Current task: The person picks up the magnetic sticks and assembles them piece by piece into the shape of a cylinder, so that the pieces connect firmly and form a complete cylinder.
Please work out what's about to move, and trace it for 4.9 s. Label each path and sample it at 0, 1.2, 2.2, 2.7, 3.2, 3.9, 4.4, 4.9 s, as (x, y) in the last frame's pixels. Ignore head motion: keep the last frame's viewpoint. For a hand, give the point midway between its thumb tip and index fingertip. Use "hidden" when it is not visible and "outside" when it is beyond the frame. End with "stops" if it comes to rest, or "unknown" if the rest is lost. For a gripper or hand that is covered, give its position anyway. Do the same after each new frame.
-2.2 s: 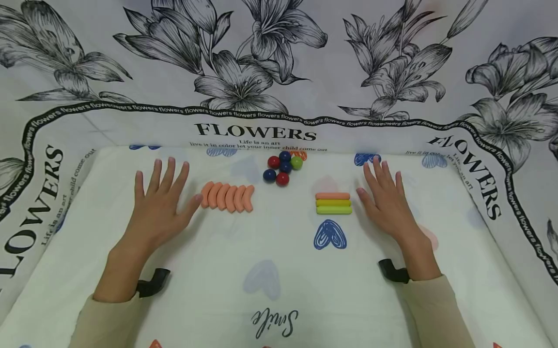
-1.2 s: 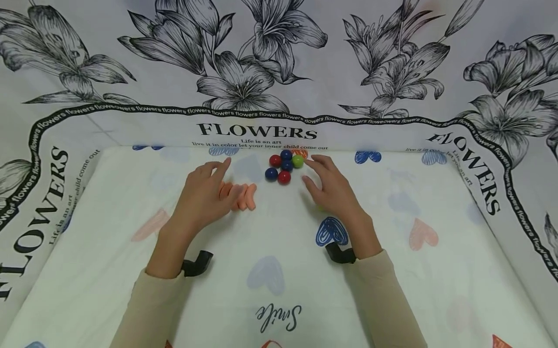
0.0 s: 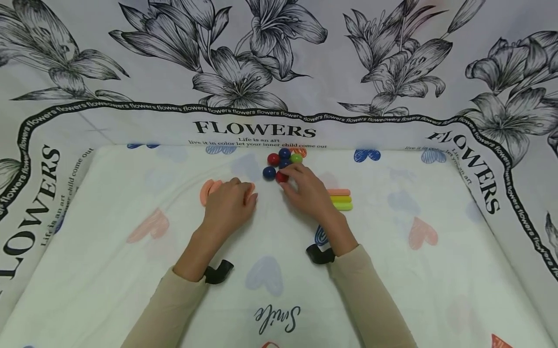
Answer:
red magnetic ball: (282, 176) (281, 183) (290, 173) (284, 175) (276, 179) (274, 181) stops
curved pink magnetic stick: (250, 193) (260, 201) (260, 190) (259, 191) (261, 195) stops
left hand: (246, 197) (257, 198) (261, 183) (260, 186) (261, 187) (261, 190) stops

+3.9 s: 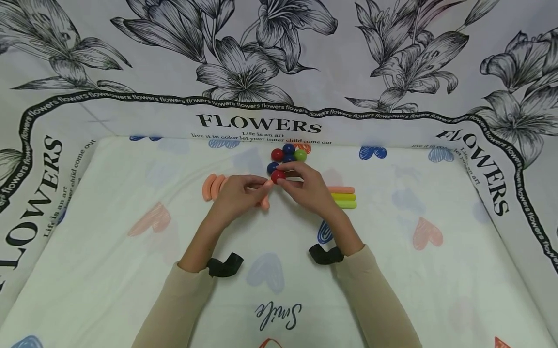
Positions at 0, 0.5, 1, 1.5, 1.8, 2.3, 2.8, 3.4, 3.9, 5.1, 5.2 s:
red magnetic ball: (278, 177) (276, 177) (274, 176) (263, 168) (259, 165) (260, 166) (264, 167) (281, 182) (280, 187) stops
dark blue magnetic ball: (272, 168) (272, 168) (272, 168) (274, 169) (274, 170) (274, 174) (277, 179) (288, 198) (290, 209) (285, 220) (285, 220)
curved pink magnetic stick: (264, 193) (263, 196) (261, 195) (252, 189) (250, 185) (250, 185) (255, 187) (269, 200) (272, 204) stops
left hand: (264, 186) (263, 186) (260, 186) (251, 180) (249, 176) (249, 175) (253, 176) (268, 190) (269, 194) stops
right hand: (271, 175) (270, 176) (273, 173) (266, 171) (262, 172) (263, 175) (267, 180) (280, 198) (281, 210) (273, 220) (272, 220)

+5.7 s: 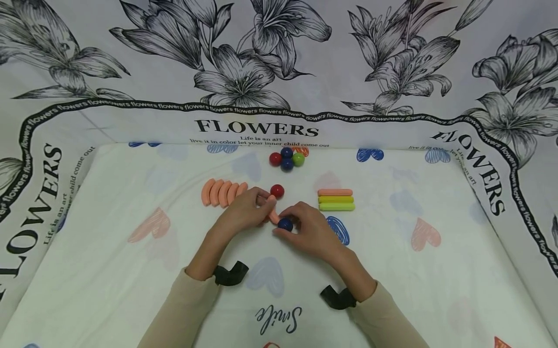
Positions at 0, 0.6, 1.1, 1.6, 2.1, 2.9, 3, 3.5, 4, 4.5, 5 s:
red magnetic ball: (276, 191) (273, 192) (272, 193) (263, 202) (261, 208) (257, 223) stops
dark blue magnetic ball: (285, 225) (290, 222) (294, 222) stops
curved pink magnetic stick: (271, 210) (272, 212) (274, 214) (272, 220) (273, 224) (277, 233) stops
curved pink magnetic stick: (206, 191) (206, 191) (206, 191) (206, 191) (206, 191) (206, 191) (206, 191) (207, 191) (201, 187) (206, 177) (251, 192)
left hand: (266, 201) (256, 198) (230, 181) (211, 180) (192, 179) (197, 183) (198, 184) (198, 187) (196, 182) (204, 170) (250, 186)
right hand: (269, 226) (276, 224) (280, 224) (283, 223) stops

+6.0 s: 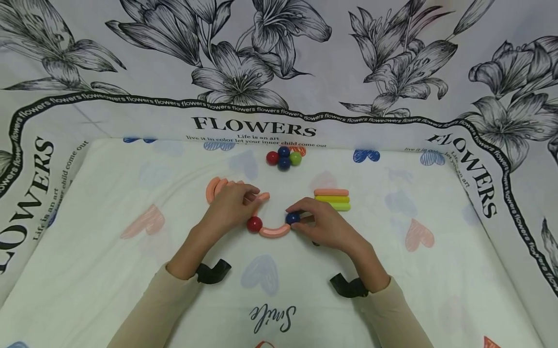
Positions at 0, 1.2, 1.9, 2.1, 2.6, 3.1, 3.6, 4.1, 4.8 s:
right hand: (283, 221) (285, 220) (285, 216) (290, 207) (296, 171) (292, 155) (286, 156) (291, 159) (296, 164)

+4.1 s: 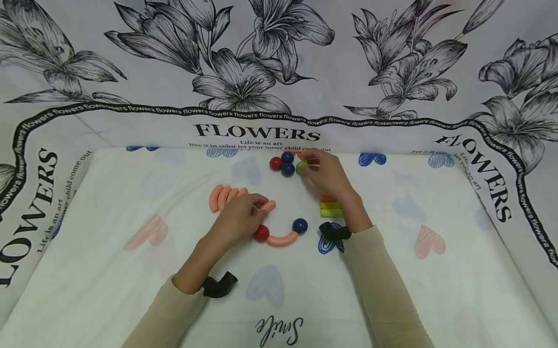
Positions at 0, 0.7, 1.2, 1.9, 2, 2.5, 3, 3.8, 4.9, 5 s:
red magnetic ball: (262, 233) (262, 233) (262, 233) (262, 233) (262, 233) (262, 233) (262, 233) (264, 235) (283, 242) (283, 243)
dark blue magnetic ball: (300, 226) (300, 226) (300, 226) (300, 226) (300, 226) (300, 226) (300, 226) (301, 221) (300, 208) (300, 209)
green magnetic ball: (303, 168) (308, 169) (303, 184) (286, 197) (284, 199) (281, 201) (282, 202) (279, 202) (270, 207) (269, 207)
curved pink magnetic stick: (282, 241) (282, 241) (282, 241) (282, 241) (282, 241) (282, 241) (282, 241) (286, 240) (300, 232) (300, 232)
curved pink magnetic stick: (264, 209) (263, 210) (263, 209) (263, 209) (263, 208) (263, 209) (264, 209) (263, 211) (266, 231) (267, 231)
left hand: (264, 207) (264, 208) (264, 207) (265, 206) (265, 206) (266, 204) (265, 206) (263, 209) (256, 226) (254, 228)
right hand: (295, 164) (300, 169) (295, 185) (277, 200) (276, 201) (272, 204) (283, 203) (289, 226) (290, 210) (289, 210)

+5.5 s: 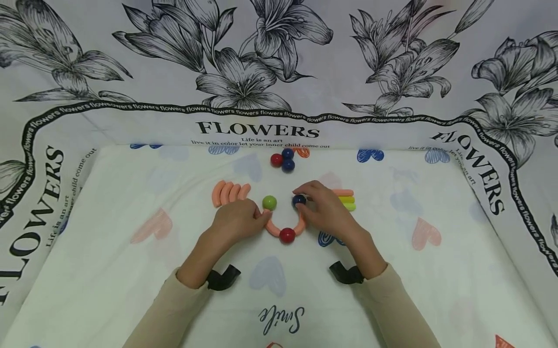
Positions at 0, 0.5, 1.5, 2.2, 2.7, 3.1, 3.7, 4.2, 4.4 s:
red magnetic ball: (287, 235) (286, 236) (300, 226) (309, 219) stops
dark blue magnetic ball: (299, 201) (298, 201) (295, 192) (290, 189) stops
green magnetic ball: (269, 203) (270, 204) (269, 205) (272, 212) stops
curved pink magnetic stick: (301, 225) (303, 218) (306, 205) (306, 199) stops
curved pink magnetic stick: (270, 225) (269, 225) (278, 224) (289, 226) stops
left hand: (254, 223) (263, 199) (267, 204) (270, 212) (268, 212) (241, 191) (212, 189) stops
right hand: (289, 202) (283, 228) (290, 229) (300, 220) stops

